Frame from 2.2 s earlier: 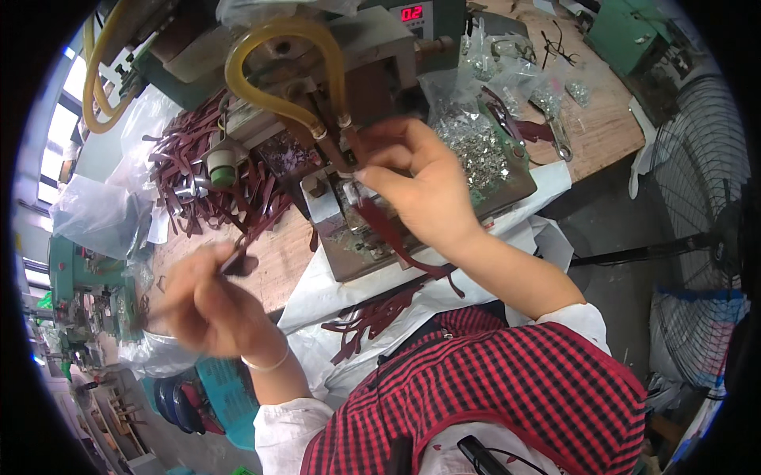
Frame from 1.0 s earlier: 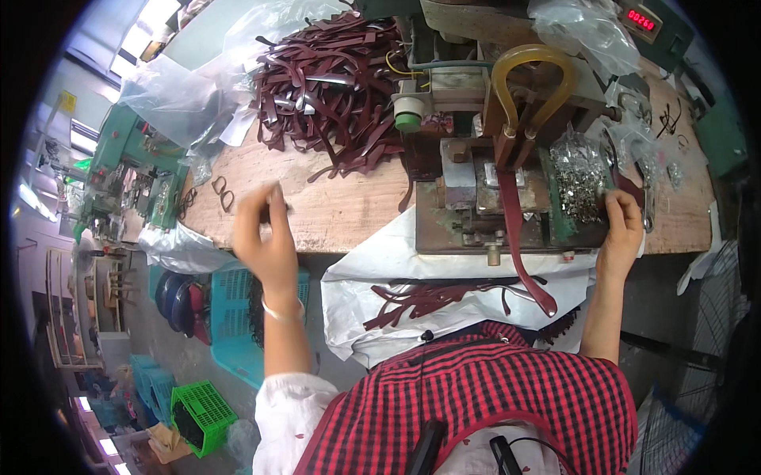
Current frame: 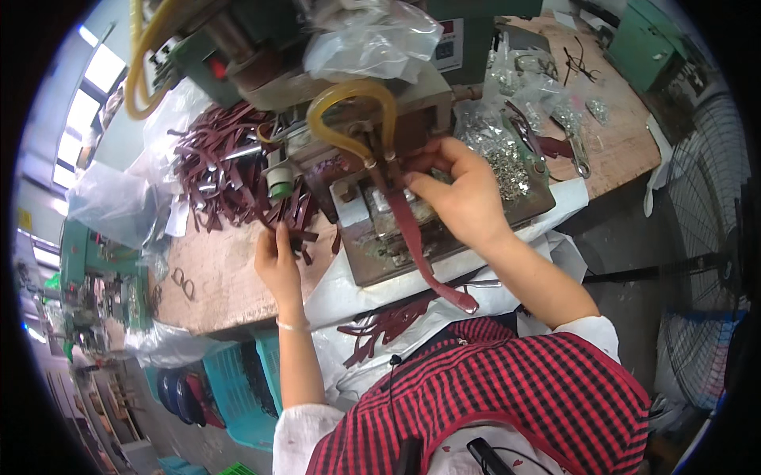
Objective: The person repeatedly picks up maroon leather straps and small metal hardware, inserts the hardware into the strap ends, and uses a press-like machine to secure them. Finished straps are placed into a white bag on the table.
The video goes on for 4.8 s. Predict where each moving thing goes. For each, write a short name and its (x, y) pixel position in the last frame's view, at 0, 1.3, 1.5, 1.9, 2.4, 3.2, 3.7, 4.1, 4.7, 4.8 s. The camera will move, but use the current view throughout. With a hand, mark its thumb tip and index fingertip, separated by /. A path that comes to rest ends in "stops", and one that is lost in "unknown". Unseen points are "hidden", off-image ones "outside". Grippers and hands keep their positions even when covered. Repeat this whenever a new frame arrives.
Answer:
maroon curved strap: (272, 226) (418, 255) (418, 255) (418, 255) (418, 255) hidden hidden hidden hidden hidden
maroon curved strap: hidden hidden hidden (290, 218) (270, 245) (348, 276) (239, 186) (255, 211) (401, 255) (414, 255)
left hand: (277, 221)/(284, 229) (384, 289)/(382, 277) (246, 316)/(240, 302) (298, 227)/(289, 226) (265, 242)/(261, 228) (348, 266)/(340, 250) (246, 179)/(253, 161) (216, 222)/(232, 197) (408, 251)/(402, 242) (428, 248)/(425, 241)
right hand: (410, 173)/(411, 150) (485, 171)/(489, 164) (520, 169)/(524, 165) (509, 167)/(511, 157) (480, 187)/(475, 173) (390, 193)/(393, 144) (488, 164)/(491, 156) (402, 182)/(410, 142) (441, 188)/(431, 131) (490, 144)/(495, 107)

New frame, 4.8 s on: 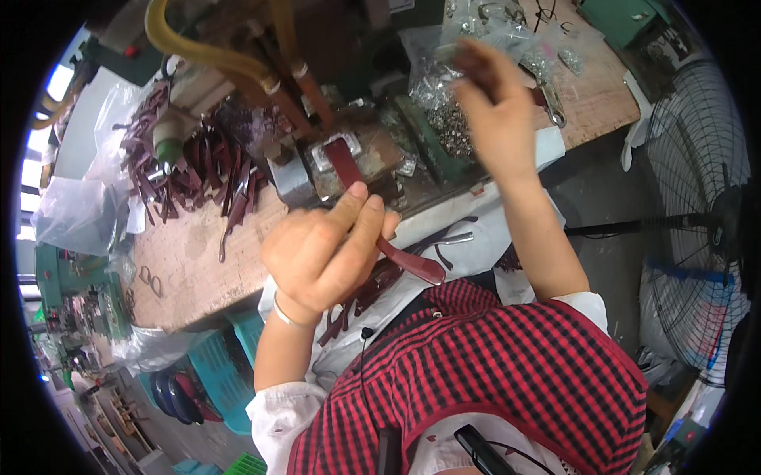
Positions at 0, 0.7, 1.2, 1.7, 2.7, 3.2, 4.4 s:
maroon curved strap: (372, 220) (410, 216) (410, 216) (410, 216) (410, 216) (410, 216) hidden
maroon curved strap: hidden hidden hidden hidden (227, 207) (187, 160) (310, 247)
left hand: (386, 211)/(379, 203) (257, 260)/(240, 246) (216, 270)/(206, 258) (204, 228)/(199, 219) (219, 219)/(219, 210) (157, 170)/(175, 148) (225, 253)/(217, 241)
right hand: (453, 90)/(457, 49) (412, 260)/(412, 258) (420, 262)/(418, 253) (409, 263)/(405, 255) (355, 130)/(354, 85) (336, 140)/(340, 89) (487, 109)/(479, 99)

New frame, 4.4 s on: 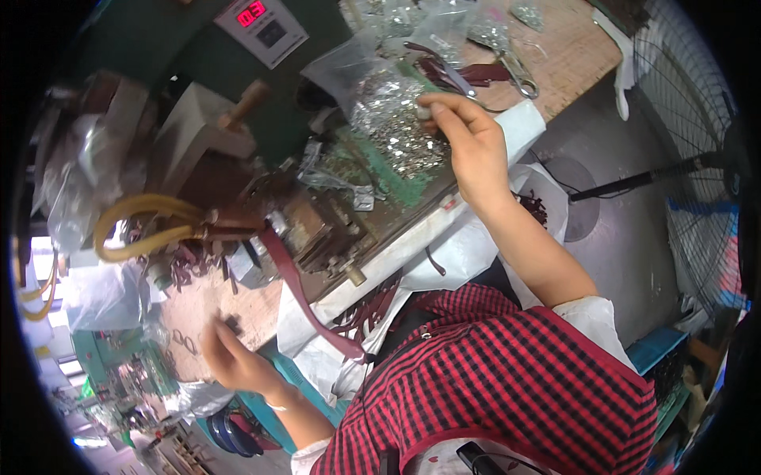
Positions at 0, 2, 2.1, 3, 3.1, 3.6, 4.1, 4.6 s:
maroon curved strap: hidden hidden hidden hidden hidden (225, 285) (193, 325) (299, 294)
left hand: (226, 322)/(217, 314) (322, 272)/(310, 275) (321, 271)/(310, 275) (212, 280)/(208, 274) (226, 267)/(220, 267) (229, 287)/(226, 287) (195, 318)/(200, 317) (329, 291)/(314, 297)
right hand: (425, 113)/(413, 106) (411, 140)/(404, 118) (412, 139)/(405, 118) (390, 114)/(381, 104) (391, 121)/(382, 110) (402, 168)/(392, 155) (274, 211)/(265, 166) (325, 176)/(309, 151)

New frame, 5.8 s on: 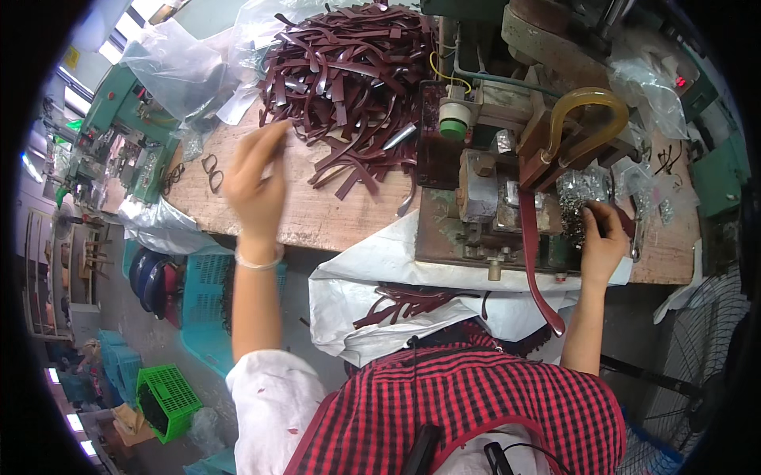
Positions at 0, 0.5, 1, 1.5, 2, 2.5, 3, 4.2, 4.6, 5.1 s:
maroon curved strap: hidden hidden (350, 170) (524, 278) (543, 263) (531, 267) (531, 267) (531, 267) hidden hidden
maroon curved strap: hidden hidden hidden hidden hidden hidden hidden (449, 58) (489, 259) (535, 249)
left hand: (289, 140)/(292, 124) (330, 201)/(348, 182) (342, 194)/(355, 181) (505, 262)/(517, 273) (520, 232)/(536, 254) (496, 329)/(497, 324) (354, 158)/(354, 151) (451, 106)/(456, 98) (517, 265)/(522, 260) (521, 283)/(531, 267)
right hand: (585, 211)/(590, 203) (599, 233)/(601, 224) (531, 183)/(544, 155) (573, 221)/(582, 207) (591, 207)/(594, 204) (596, 203)/(598, 195) (590, 207)/(591, 198) (541, 185)/(555, 151) (574, 215)/(580, 203) (578, 200)/(579, 189)

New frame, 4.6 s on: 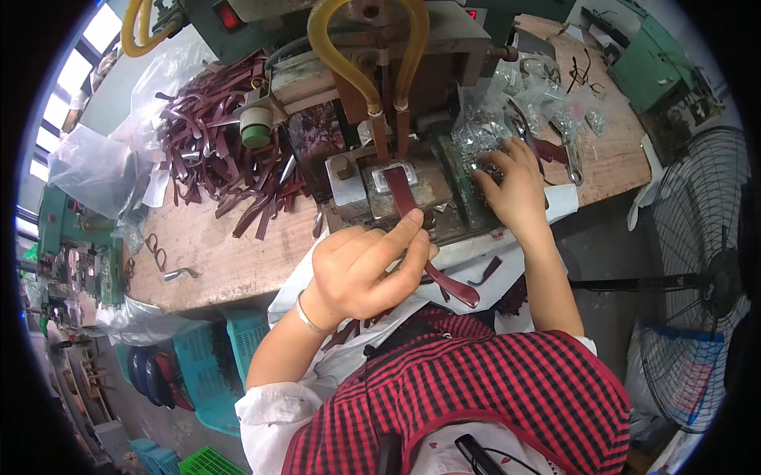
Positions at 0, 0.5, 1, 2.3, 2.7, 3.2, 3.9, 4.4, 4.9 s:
maroon curved strap: (419, 243) (460, 216) (467, 213) hidden hidden hidden hidden hidden hidden
maroon curved strap: hidden hidden hidden (411, 346) (421, 245) (416, 248) (416, 248) (416, 248) hidden
maroon curved strap: hidden hidden hidden hidden hidden hidden hidden (247, 197) (245, 235)
left hand: (420, 248)/(417, 243) (430, 265)/(428, 247) (243, 205)/(242, 202) (412, 341)/(410, 339) (419, 242)/(416, 244) (332, 322)/(332, 308) (263, 207)/(257, 197) (254, 192)/(260, 197) (235, 275)/(230, 229)
right hand: (485, 169)/(486, 155) (485, 152)/(482, 140) (483, 143)/(482, 135) (402, 180)/(404, 137) (485, 173)/(491, 161) (517, 165)/(515, 157) (536, 194)/(534, 184) (419, 153)/(417, 136) (398, 186)/(404, 134)

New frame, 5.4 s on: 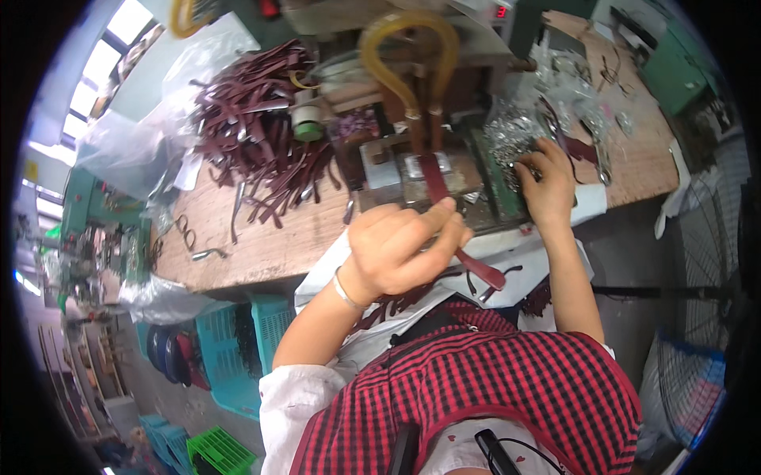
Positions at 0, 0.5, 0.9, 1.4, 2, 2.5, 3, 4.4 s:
maroon curved strap: hidden hidden hidden (283, 180) (374, 250) (455, 226) (440, 228) (440, 228)
left hand: (456, 228)/(454, 222) (168, 311)/(153, 300) (312, 176)/(305, 171) (287, 185)/(288, 177) (391, 263)/(381, 251) (463, 242)/(457, 233) (217, 196)/(215, 178) (281, 245)/(266, 227)
right hand: (521, 166)/(525, 160) (532, 160)/(530, 149) (533, 163)/(532, 154) (489, 164)/(491, 143) (446, 167)/(448, 120) (524, 161)/(529, 155) (536, 132)/(531, 127) (434, 148)/(439, 113)

